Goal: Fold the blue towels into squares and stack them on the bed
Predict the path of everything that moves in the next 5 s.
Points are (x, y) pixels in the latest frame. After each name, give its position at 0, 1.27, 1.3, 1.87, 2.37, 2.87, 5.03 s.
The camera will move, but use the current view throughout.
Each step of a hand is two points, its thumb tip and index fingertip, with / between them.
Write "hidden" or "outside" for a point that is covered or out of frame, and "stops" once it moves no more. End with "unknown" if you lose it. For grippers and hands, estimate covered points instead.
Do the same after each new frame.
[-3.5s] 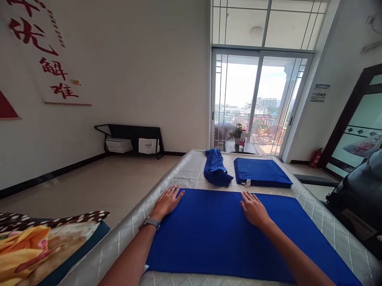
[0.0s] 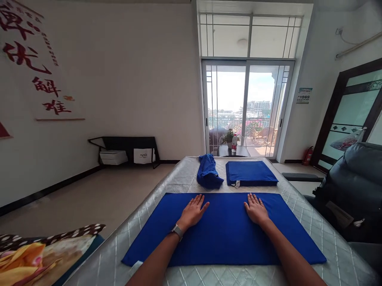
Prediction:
left hand: (208, 205)/(204, 198) (215, 220)/(216, 208) (219, 222)/(219, 209) (161, 247)/(160, 228) (190, 244)/(190, 225) (321, 273)/(316, 244) (237, 239)/(237, 236)
right hand: (245, 204)/(249, 196) (244, 214)/(245, 203) (238, 217)/(239, 205) (286, 240)/(284, 224) (295, 219)/(291, 213) (280, 196)/(280, 200) (240, 180)/(240, 181)

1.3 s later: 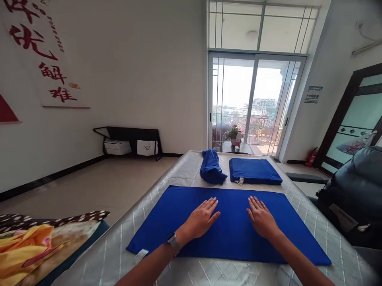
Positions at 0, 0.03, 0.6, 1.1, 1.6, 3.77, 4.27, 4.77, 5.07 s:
blue towel with white tag: (227, 220) (227, 220) (227, 220) (227, 220) (227, 220) (226, 220) (203, 220) stops
left hand: (219, 214)/(220, 202) (223, 216)/(223, 203) (166, 236)/(164, 218) (194, 235)/(194, 217) (327, 274)/(321, 245) (244, 235)/(243, 232) (150, 236)/(149, 243) (149, 238)/(154, 233) (147, 238)/(154, 237)
right hand: (248, 210)/(249, 200) (242, 212)/(243, 201) (289, 239)/(288, 223) (299, 218)/(295, 212) (285, 195)/(283, 198) (246, 176)/(245, 177) (178, 184)/(178, 182) (182, 185)/(180, 185) (191, 172)/(190, 172)

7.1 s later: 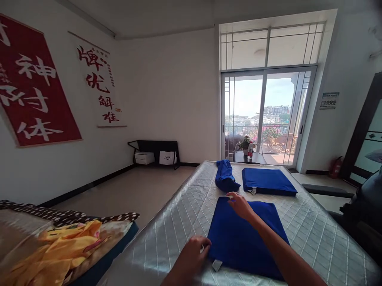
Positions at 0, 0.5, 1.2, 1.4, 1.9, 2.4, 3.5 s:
blue towel with white tag: (246, 236) (246, 231) (249, 228) (249, 235) (260, 249) (248, 206) (245, 226)
left hand: (210, 246)/(214, 250) (206, 260)/(211, 257) (207, 240)/(211, 239) (205, 240)/(208, 234) (198, 206)/(198, 200) (214, 169)/(210, 168) (207, 247)/(211, 247)
right hand: (229, 200)/(225, 199) (289, 270)/(288, 274) (306, 269)/(296, 264) (315, 274)/(306, 263) (342, 235)/(330, 223) (297, 180)/(294, 178) (295, 270)/(287, 268)

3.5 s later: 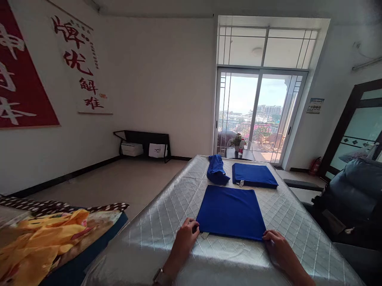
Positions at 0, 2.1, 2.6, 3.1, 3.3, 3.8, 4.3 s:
right hand: (268, 242)/(262, 242) (251, 224)/(252, 214) (251, 224)/(254, 214) unknown

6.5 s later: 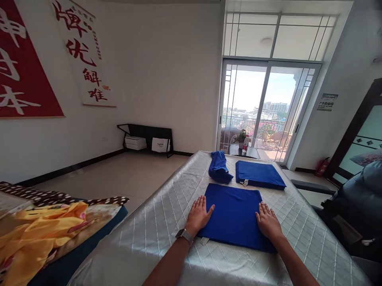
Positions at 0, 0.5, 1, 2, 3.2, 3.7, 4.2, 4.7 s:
left hand: (214, 206)/(205, 197) (214, 206)/(206, 197) (228, 208)/(221, 197) (217, 195)/(208, 189) (253, 199)/(249, 191) (230, 190)/(224, 184) (221, 188)/(213, 183) (261, 198)/(258, 192)
right hand: (257, 214)/(259, 205) (253, 201)/(255, 194) (253, 201)/(255, 195) (252, 202)/(255, 195) (253, 198)/(254, 191) (252, 197)/(254, 191) (252, 197)/(254, 191) (254, 201)/(254, 192)

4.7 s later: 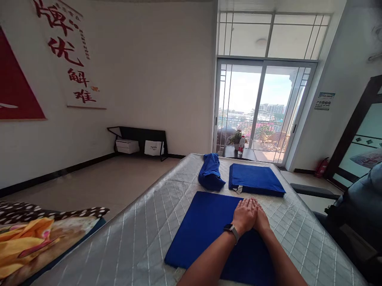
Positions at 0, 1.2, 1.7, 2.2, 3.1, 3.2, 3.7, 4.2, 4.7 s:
left hand: (256, 209)/(254, 200) (209, 199)/(202, 192) (209, 199)/(202, 192) (212, 200)/(208, 194) (238, 206)/(233, 198) (229, 205)/(224, 196) (211, 201)/(206, 193) stops
right hand: (249, 211)/(249, 200) (245, 207)/(249, 199) (245, 207)/(249, 199) (246, 207)/(249, 199) (247, 208)/(249, 199) (247, 208)/(249, 199) (247, 207)/(249, 200) (247, 211)/(250, 201) (247, 218)/(250, 208)

